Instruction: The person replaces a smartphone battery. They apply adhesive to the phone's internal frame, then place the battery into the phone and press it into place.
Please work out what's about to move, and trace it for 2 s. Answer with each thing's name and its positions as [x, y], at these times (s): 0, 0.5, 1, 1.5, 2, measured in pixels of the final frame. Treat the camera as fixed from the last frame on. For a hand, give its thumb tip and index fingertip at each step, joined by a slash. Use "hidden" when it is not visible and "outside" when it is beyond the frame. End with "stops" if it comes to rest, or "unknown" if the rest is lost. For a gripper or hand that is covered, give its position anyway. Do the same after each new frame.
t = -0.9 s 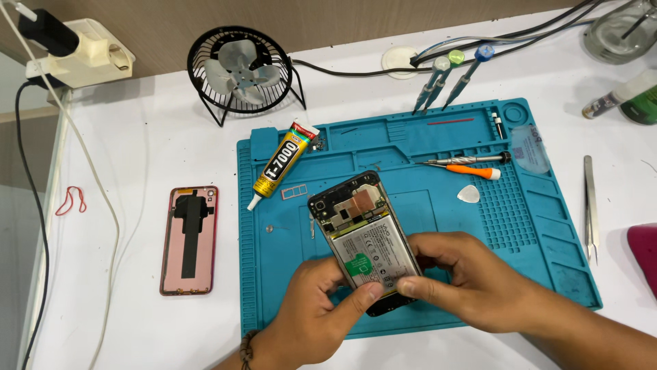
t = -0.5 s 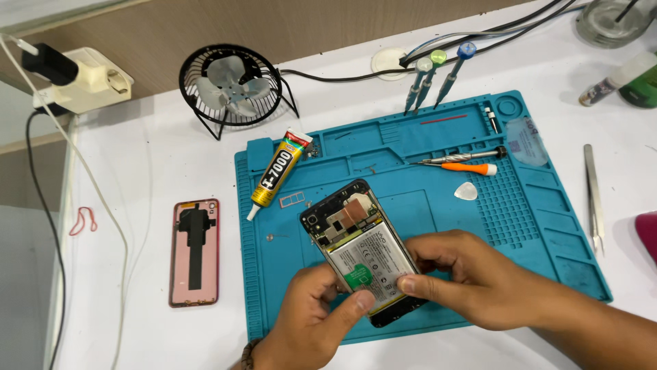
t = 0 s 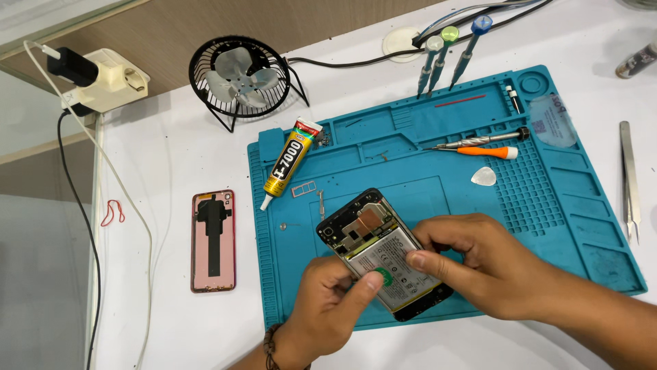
opened smartphone with exposed battery: [384, 255] [392, 265] [397, 264] [401, 271] [373, 231]
left hand: [379, 273]/[377, 290] [379, 272]/[348, 308] [386, 278]/[353, 312] [380, 281]/[363, 307] [359, 264]/[375, 238]
right hand: [408, 253]/[441, 275] [410, 252]/[420, 275] [411, 243]/[415, 266] [416, 246]/[427, 269] [398, 271]/[391, 194]

